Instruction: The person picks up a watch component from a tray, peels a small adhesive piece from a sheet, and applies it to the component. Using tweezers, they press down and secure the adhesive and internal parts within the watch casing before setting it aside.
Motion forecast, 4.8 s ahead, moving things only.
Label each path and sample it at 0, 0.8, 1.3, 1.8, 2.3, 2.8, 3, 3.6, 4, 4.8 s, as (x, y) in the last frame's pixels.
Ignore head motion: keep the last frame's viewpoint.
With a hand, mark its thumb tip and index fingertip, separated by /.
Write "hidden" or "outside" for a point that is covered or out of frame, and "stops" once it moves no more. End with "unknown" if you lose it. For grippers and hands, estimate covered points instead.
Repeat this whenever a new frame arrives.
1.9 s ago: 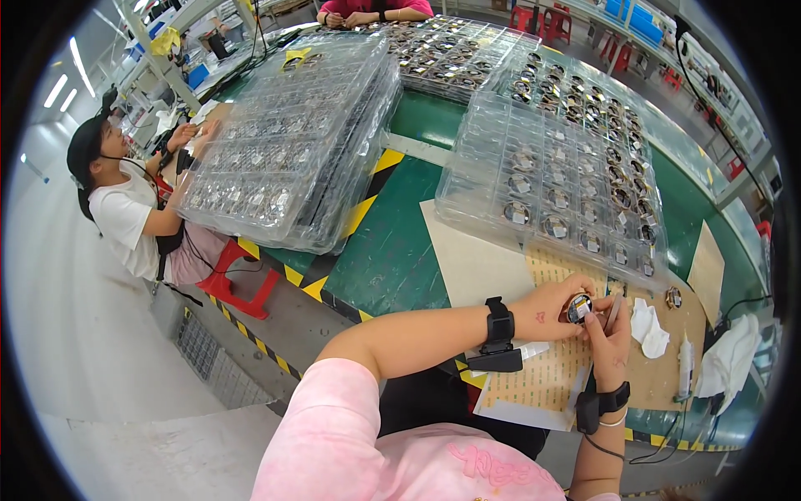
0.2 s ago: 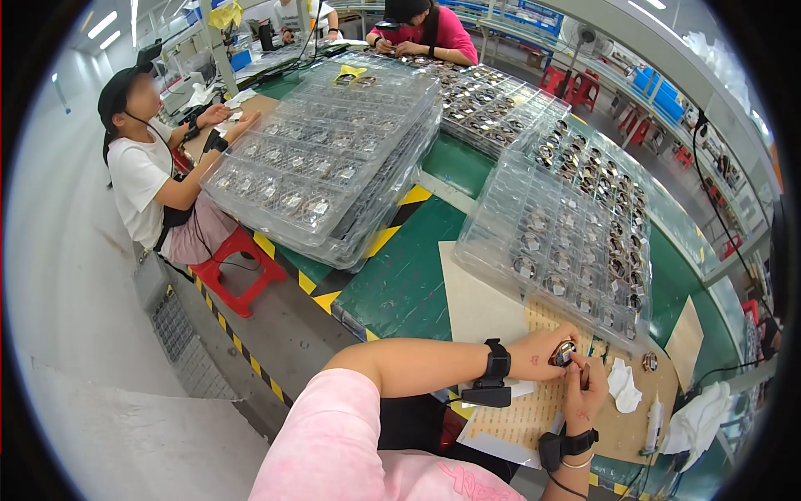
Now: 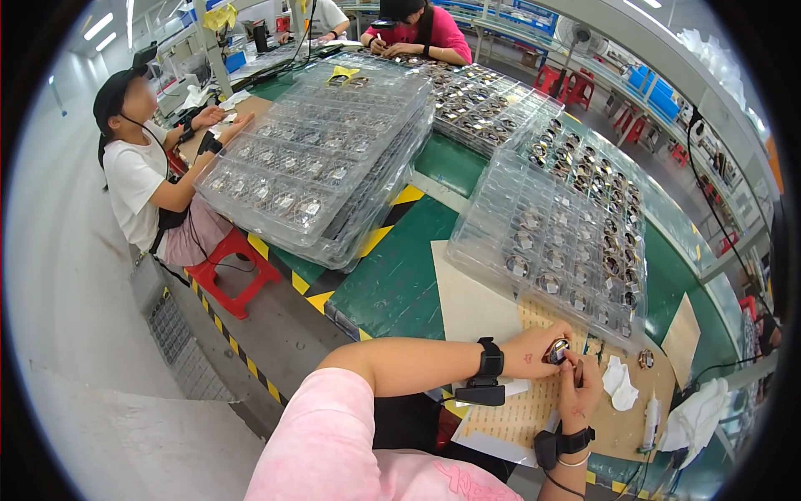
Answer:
round open watch casing: (557, 351) (550, 351) (551, 352) (552, 354) (550, 354) (569, 333) (586, 331) (592, 334) (592, 331) (583, 342)
metal tweezers: (578, 372) (574, 372) (573, 373) (575, 373) (572, 371) (585, 348) (600, 346) (605, 342) (625, 340) (594, 354)
left hand: (560, 369)/(567, 335) (549, 366)/(560, 336) (553, 368)/(560, 337) (552, 370)/(563, 339) (549, 370)/(561, 340) (569, 350)/(577, 323) (582, 346)/(592, 321) (590, 347)/(598, 326) (591, 345)/(600, 322) (579, 348)/(599, 325)
right hand: (567, 364)/(568, 354) (562, 364)/(561, 355) (561, 365)/(563, 355) (563, 365)/(564, 358) (560, 364)/(561, 360) (577, 349)/(581, 336) (594, 345)/(597, 329) (598, 343)/(599, 332) (618, 343)/(612, 340) (593, 347)/(588, 351)

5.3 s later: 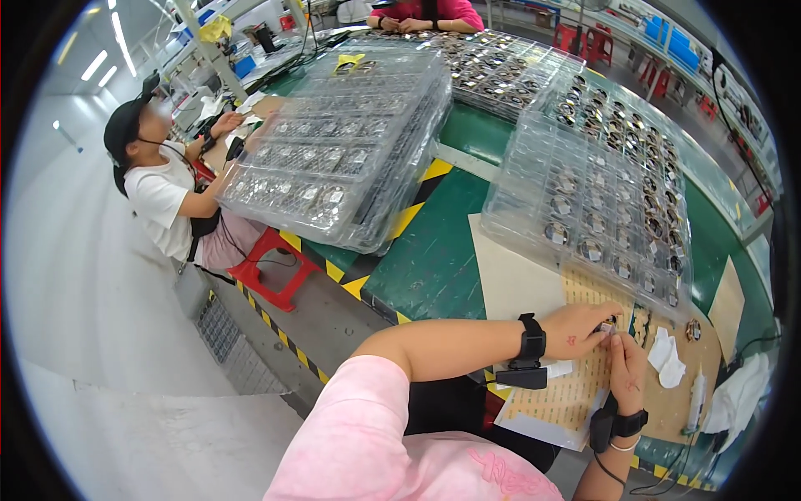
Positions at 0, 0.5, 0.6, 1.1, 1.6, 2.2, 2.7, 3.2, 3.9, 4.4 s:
round open watch casing: (606, 326) (610, 319) (605, 306) (616, 307) (615, 307) (629, 309) (629, 311) (633, 311) (637, 312) (641, 314)
metal tweezers: (631, 336) (627, 339) (623, 324) (630, 322) (632, 320) (649, 320) (647, 323) (647, 318) (650, 315) (654, 312)
left hand: (598, 334)/(618, 307) (604, 322)/(615, 305) (604, 311)/(614, 293) (613, 313)/(623, 296) (614, 316)/(628, 291) (621, 316)/(638, 300) (621, 317)/(638, 302) (626, 319)/(641, 302) (634, 318)/(648, 300) (638, 321)/(653, 302)
right hand: (613, 337)/(607, 348) (616, 332)/(618, 338) (615, 320)/(618, 322) (616, 320)/(622, 315) (621, 317)/(626, 312) (637, 318)/(640, 312) stops

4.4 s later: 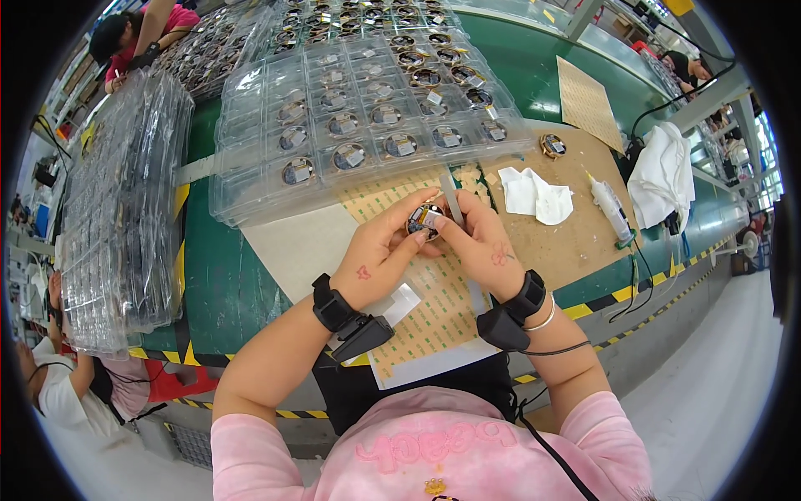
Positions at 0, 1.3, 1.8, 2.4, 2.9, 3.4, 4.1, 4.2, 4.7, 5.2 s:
round open watch casing: (425, 220) (418, 221) (415, 226) (421, 230) (425, 234) stops
metal tweezers: (452, 200) (448, 221) (458, 219) (458, 225) (456, 231) (454, 231) (456, 230) (457, 227) (459, 220) (450, 224)
left hand: (421, 237)/(432, 192) (426, 233)/(431, 197) (429, 243)/(431, 203) (430, 252)/(435, 208) (431, 256)/(436, 212) (431, 261)/(438, 220) (432, 253)/(441, 219) (432, 250)/(441, 217) (427, 242)/(439, 215) (424, 243)/(436, 221)
right hand: (435, 223)/(432, 211) (452, 225)/(449, 222) (444, 231)/(444, 224) (441, 238)/(439, 222) (441, 237)/(439, 226) (441, 239)/(438, 228) (443, 239)/(445, 228) (443, 237)/(446, 226) (440, 235)/(448, 218) (436, 240)/(443, 220)

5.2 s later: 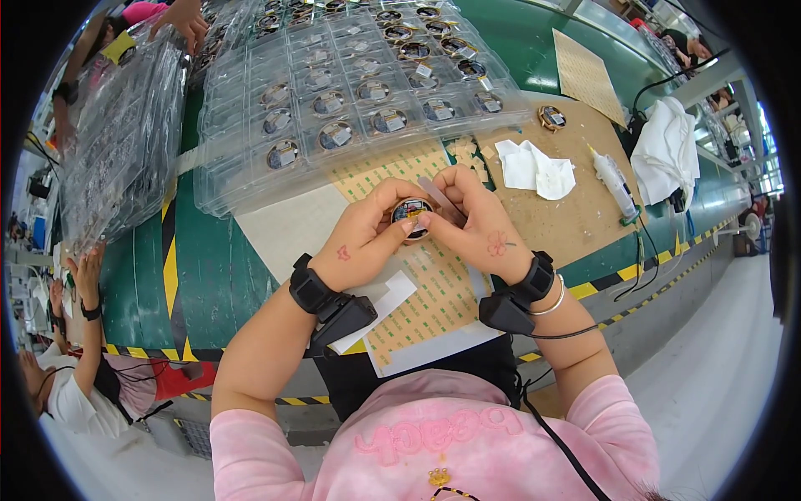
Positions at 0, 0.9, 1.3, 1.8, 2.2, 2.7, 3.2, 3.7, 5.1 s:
round open watch casing: (413, 218) (411, 222) (413, 206) (370, 214) (364, 192) (416, 179) (412, 176) (423, 182) (417, 194)
metal tweezers: (441, 200) (439, 207) (464, 192) (423, 216) (418, 188) (457, 179) (451, 179) (467, 190) (467, 191)
left hand: (411, 222)/(424, 197) (407, 222)/(424, 195) (422, 230)/(426, 182) (380, 242)/(376, 183) (380, 222)/(370, 158) (419, 199)/(425, 148) (412, 192)/(420, 146) (422, 198)/(432, 154) (409, 202)/(423, 167)
right hand: (425, 218)/(432, 196) (421, 224)/(419, 196) (437, 202)/(442, 174) (400, 213)/(390, 192) (437, 198)/(425, 193) (465, 190)/(466, 184) (462, 189)/(461, 180) (458, 191)/(449, 166) (445, 195)/(450, 182)

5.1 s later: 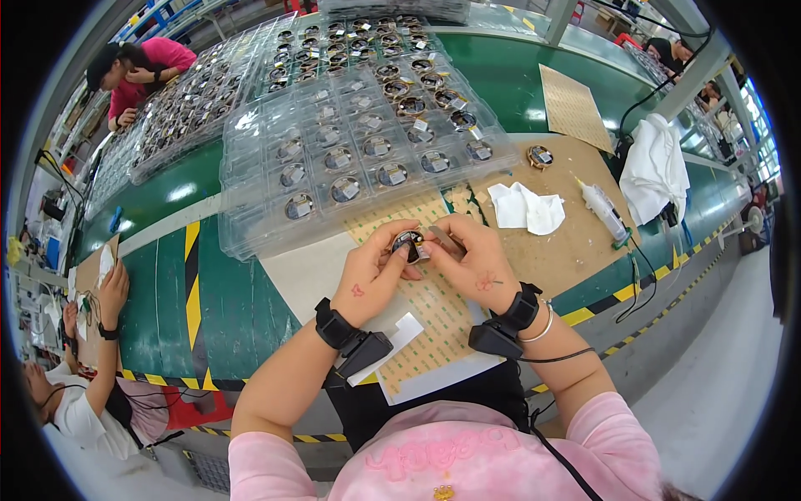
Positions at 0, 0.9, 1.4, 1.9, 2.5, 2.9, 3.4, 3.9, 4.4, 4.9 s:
round open watch casing: (409, 247) (411, 249) (388, 260) (336, 308) (331, 312) (361, 291) (385, 256) (388, 254) (380, 253) (378, 249)
metal tweezers: (447, 242) (445, 241) (424, 247) (377, 295) (371, 301) (403, 280) (424, 243) (423, 245) (418, 251) (410, 259)
left hand: (404, 253)/(414, 225) (408, 251)/(417, 229) (380, 262)/(389, 241) (325, 311)/(333, 292) (319, 317)/(326, 298) (343, 297)/(353, 276) (383, 263)/(392, 234) (388, 261)/(394, 233) (379, 260)/(385, 229) (377, 258)/(383, 226)
right hand: (430, 246)/(433, 236) (430, 244)/(433, 238) (404, 258)/(408, 248) (354, 305)/(358, 296) (349, 308)/(351, 300) (379, 286)/(380, 277) (399, 254)/(401, 243) (403, 253)/(405, 246) (397, 257)/(395, 244) (399, 258)/(394, 243)

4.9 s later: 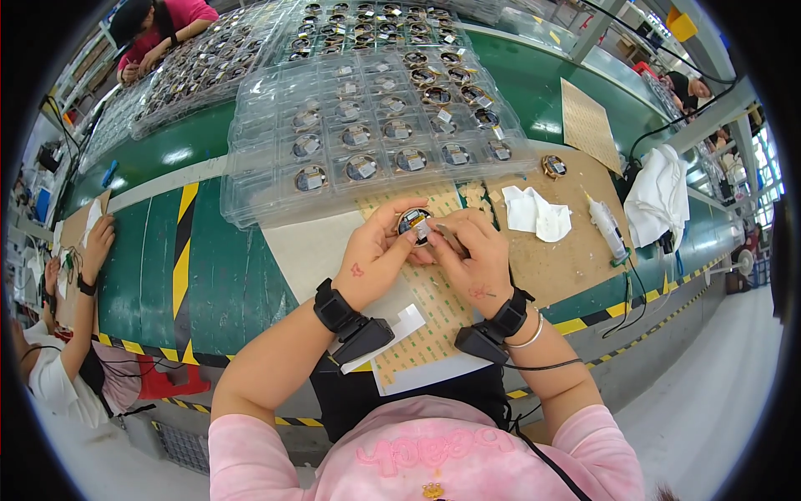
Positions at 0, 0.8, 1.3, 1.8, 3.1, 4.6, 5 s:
round open watch casing: (414, 225) (429, 226) (437, 229) (442, 228) (427, 217) (445, 225) (441, 227)
metal tweezers: (449, 239) (450, 240) (471, 233) (469, 219) (468, 212) (476, 233) (476, 228)
left hand: (413, 235)/(422, 202) (425, 240)/(437, 202) (432, 241)/(445, 206) (435, 239)/(453, 204) (437, 235)/(438, 191) (455, 243)/(459, 204) (448, 245)/(453, 205)
right hand: (436, 237)/(435, 221) (449, 244)/(447, 227) (452, 237)/(457, 223) (452, 235)/(454, 228) (473, 221)/(463, 221) (469, 237)/(465, 235) (461, 233)/(464, 219)

